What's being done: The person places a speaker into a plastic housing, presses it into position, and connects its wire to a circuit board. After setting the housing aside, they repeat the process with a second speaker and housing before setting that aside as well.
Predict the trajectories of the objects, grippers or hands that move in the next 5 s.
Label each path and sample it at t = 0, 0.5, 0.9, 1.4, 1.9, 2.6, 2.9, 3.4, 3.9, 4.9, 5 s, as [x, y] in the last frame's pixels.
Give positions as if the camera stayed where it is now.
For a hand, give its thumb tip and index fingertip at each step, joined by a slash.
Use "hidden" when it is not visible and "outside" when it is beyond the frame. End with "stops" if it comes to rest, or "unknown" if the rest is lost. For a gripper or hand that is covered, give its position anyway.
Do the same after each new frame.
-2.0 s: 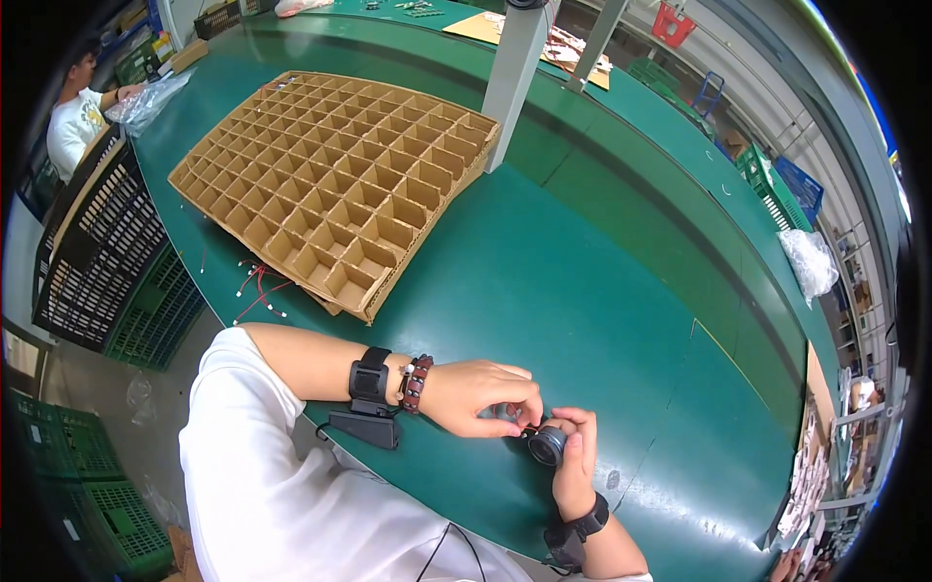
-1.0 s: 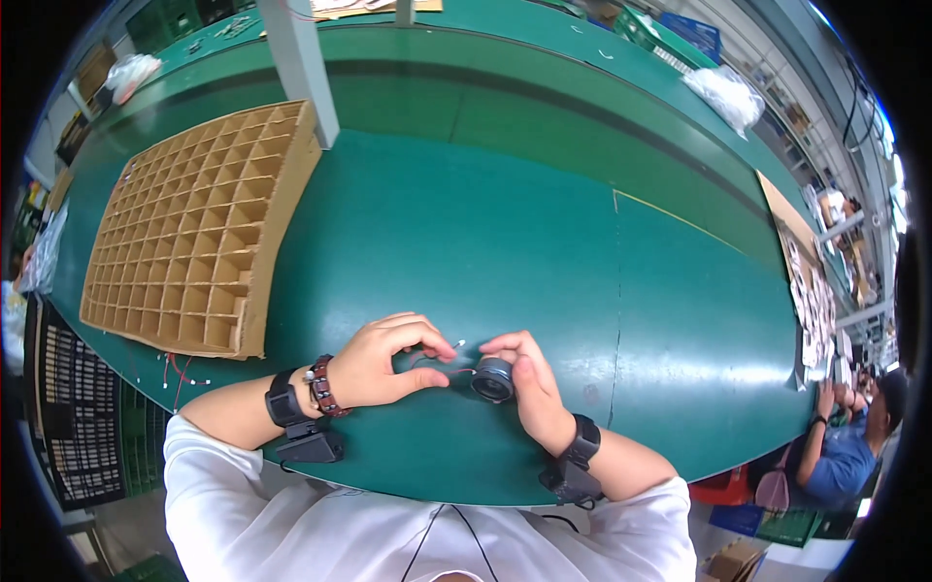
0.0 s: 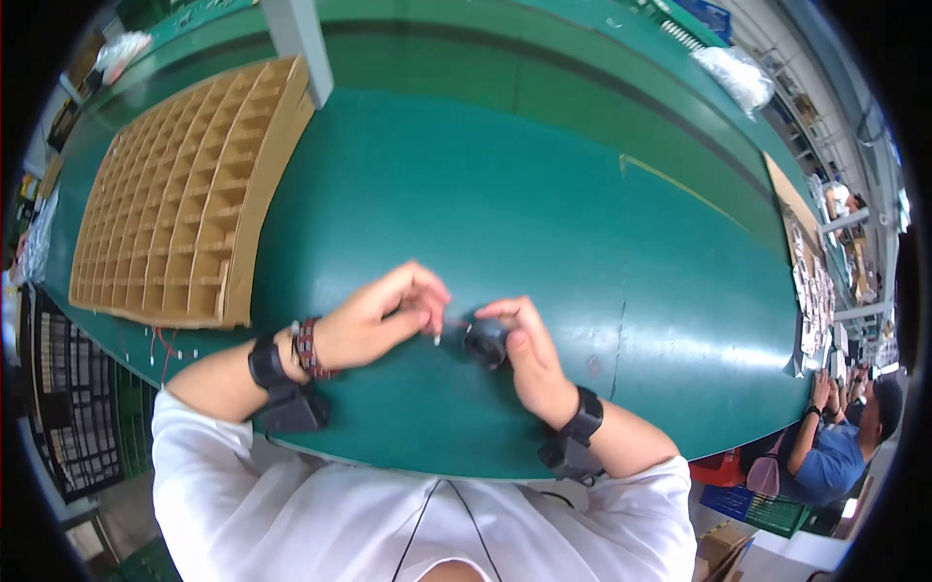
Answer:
round black speaker with wire: [488, 340] [489, 339] [490, 337] [487, 339] [486, 342] [485, 343] [489, 344] [484, 340] [468, 338] [476, 333] [476, 332]
left hand: [428, 321]/[445, 306] [431, 322]/[446, 301] [436, 319]/[450, 296] [432, 331]/[448, 296] [431, 332]/[447, 297] [432, 331]/[454, 300] [441, 334]/[458, 307] [434, 310]/[441, 304] [412, 304]/[421, 310] [426, 326]/[431, 331] [426, 326]/[432, 329]
right hand: [517, 330]/[479, 316] [519, 333]/[490, 311] [521, 331]/[490, 311] [516, 332]/[488, 311] [515, 334]/[488, 309] [515, 335]/[484, 312] [511, 335]/[489, 310] [507, 334]/[479, 310] [485, 331]/[464, 308] stops

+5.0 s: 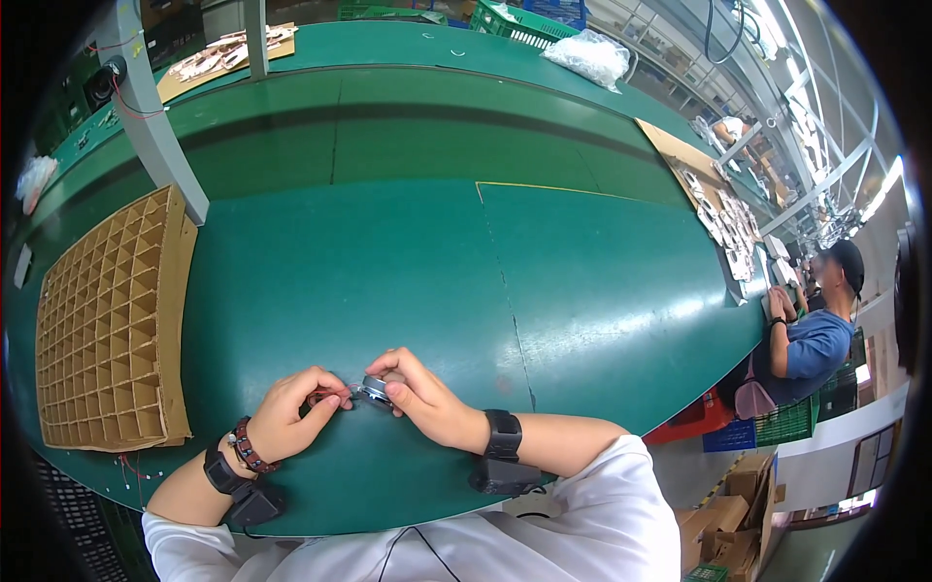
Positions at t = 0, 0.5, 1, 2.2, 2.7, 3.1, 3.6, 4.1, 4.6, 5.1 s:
round black speaker with wire: [379, 391] [383, 400] [394, 419] [393, 385] [369, 405] [337, 404] [333, 410] [339, 415] [380, 419] [382, 411]
left hand: [334, 399]/[340, 400] [333, 366]/[344, 356] [294, 326]/[301, 321] [337, 380]/[332, 353] [360, 437]/[358, 384] [326, 429]/[319, 387] [329, 433]/[314, 387] [329, 437]/[312, 393] [367, 442]/[368, 408] [370, 434]/[375, 396]
right hand: [384, 383]/[367, 371] [391, 400]/[380, 374] [401, 403]/[378, 401] [402, 396]/[391, 363] [374, 427]/[368, 381] [350, 429]/[347, 391] [345, 432]/[349, 395] [348, 438]/[346, 397] [382, 449]/[368, 401] [387, 435]/[378, 388]

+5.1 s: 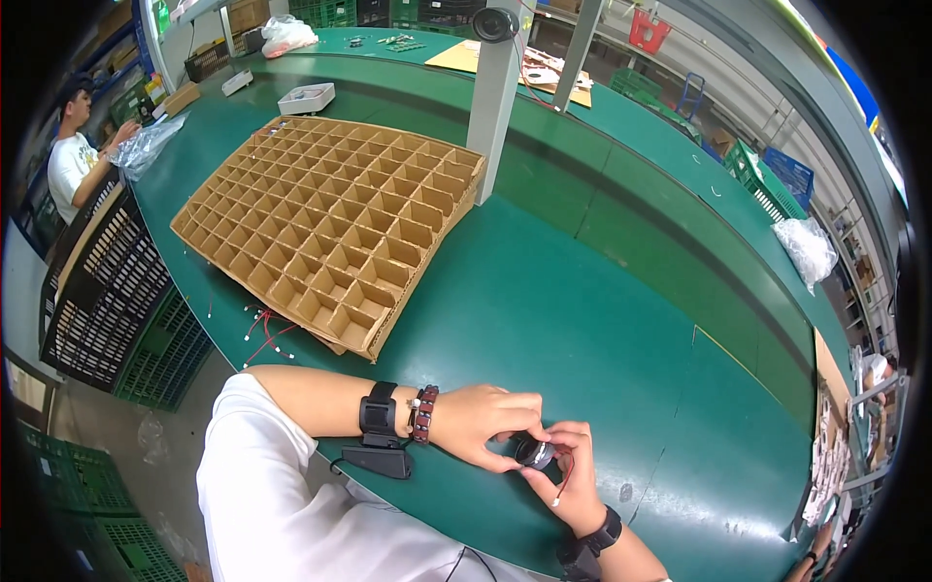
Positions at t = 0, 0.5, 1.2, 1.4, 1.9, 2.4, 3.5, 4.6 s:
round black speaker with wire: [536, 454] [535, 452] [521, 468] [525, 461] [526, 456] [533, 448] [532, 450] [552, 424]
left hand: [513, 464]/[546, 441] [511, 463]/[546, 440] [502, 478]/[520, 451] [503, 474]/[528, 446] [504, 474]/[531, 440] [511, 466]/[535, 428] [510, 466]/[536, 433] [518, 434]/[535, 412]
right hand: [518, 473]/[546, 435] [518, 472]/[548, 430] [507, 486]/[534, 441] [514, 479]/[535, 435] [518, 474]/[537, 434] [522, 471]/[545, 430] [514, 471]/[545, 426] [547, 430]/[562, 403]

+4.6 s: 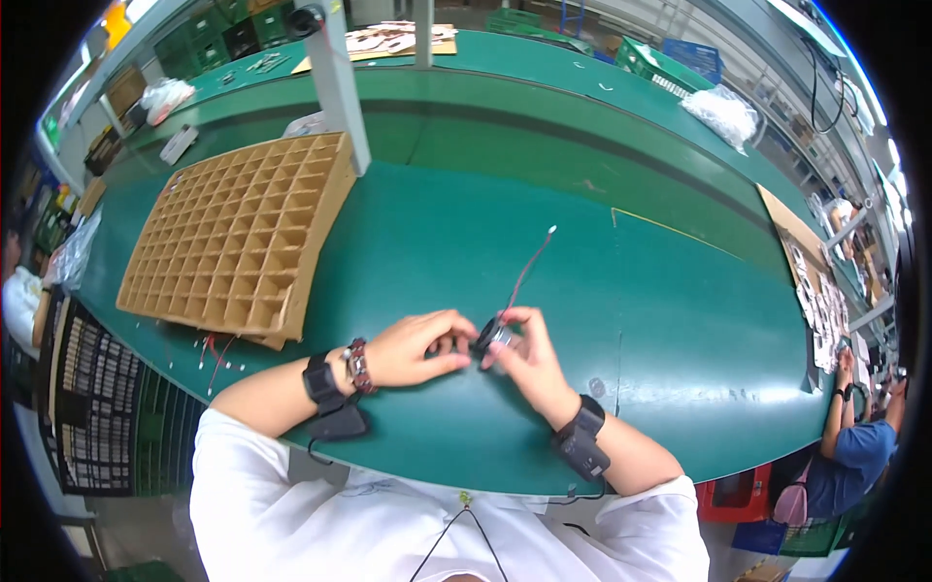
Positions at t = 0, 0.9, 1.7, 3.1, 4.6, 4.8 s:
round black speaker with wire: [495, 342] [614, 255] [640, 258] [506, 392] [483, 426] [483, 426]
white plastic housing with circuit board: [306, 127] [342, 114] [587, 328] [495, 389] [514, 388] [513, 388]
left hand: [464, 362]/[472, 335] [371, 121]/[369, 123] [521, 344]/[532, 333] [483, 422]/[490, 349] [440, 461]/[426, 460] [442, 461]/[428, 459]
right hand: [491, 349]/[497, 318] [616, 247]/[616, 244] [656, 251]/[649, 249] [503, 427]/[524, 371] [498, 454]/[507, 416] [495, 454]/[505, 415]

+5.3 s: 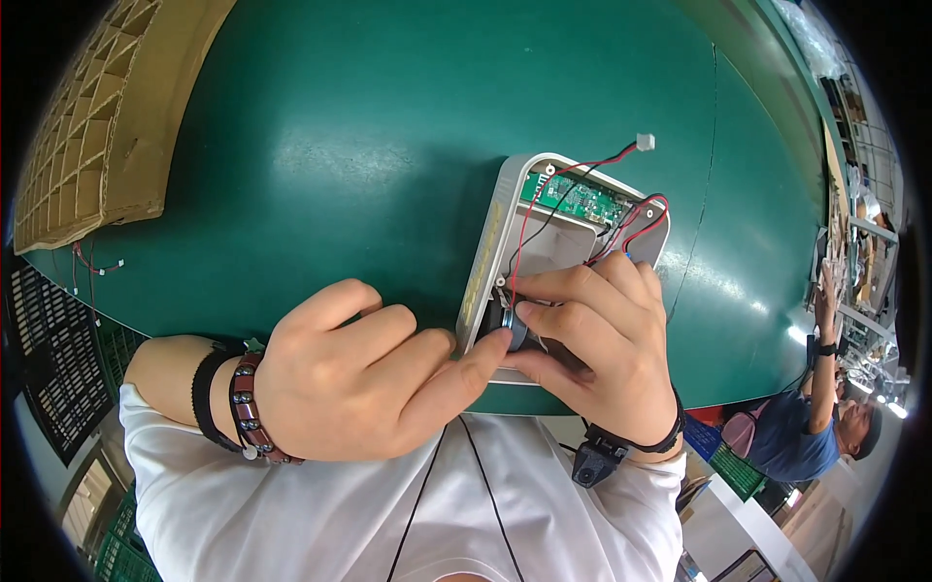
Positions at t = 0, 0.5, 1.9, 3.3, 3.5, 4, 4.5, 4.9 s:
round black speaker with wire: [505, 323] [516, 308] [516, 306] [516, 306] [516, 306] [516, 306] [516, 306] hidden
white plastic housing with circuit board: [562, 269] [571, 252] [585, 282] [583, 269] [587, 271] [584, 272] [593, 263] [624, 276]
left hand: [435, 361]/[480, 331] [429, 341]/[479, 309] [610, 187]/[581, 162] [572, 175]/[548, 163] [575, 174]/[551, 162] [566, 170]/[555, 156] [561, 159]/[539, 152] [566, 106]/[565, 127]
right hand: [512, 365]/[539, 320] [526, 342]/[543, 298] [633, 201]/[639, 191] [614, 227]/[622, 218] [618, 232]/[623, 219] [612, 232]/[616, 226] [603, 243]/[616, 224] [478, 379]/[474, 338]

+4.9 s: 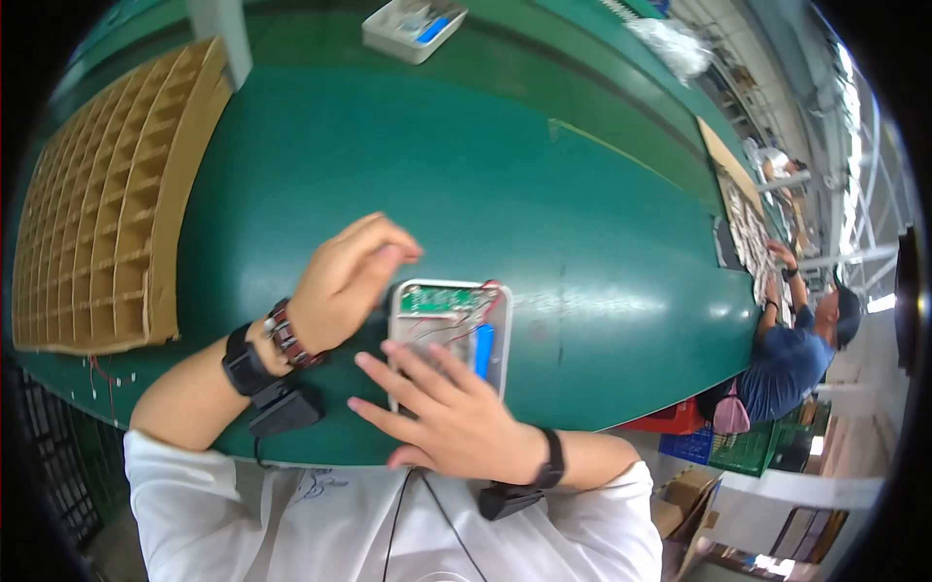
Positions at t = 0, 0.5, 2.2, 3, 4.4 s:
white plastic housing with circuit board: [450, 346] [747, 287] [747, 287] [747, 287] hidden
white plastic housing with circuit board: [414, 26] [414, 26] [372, 331] [388, 359] [380, 296]
right hand: [404, 443]/[388, 412] [535, 209]/[540, 167] [435, 361]/[417, 352] [443, 414]/[453, 310] [394, 387]/[381, 336]

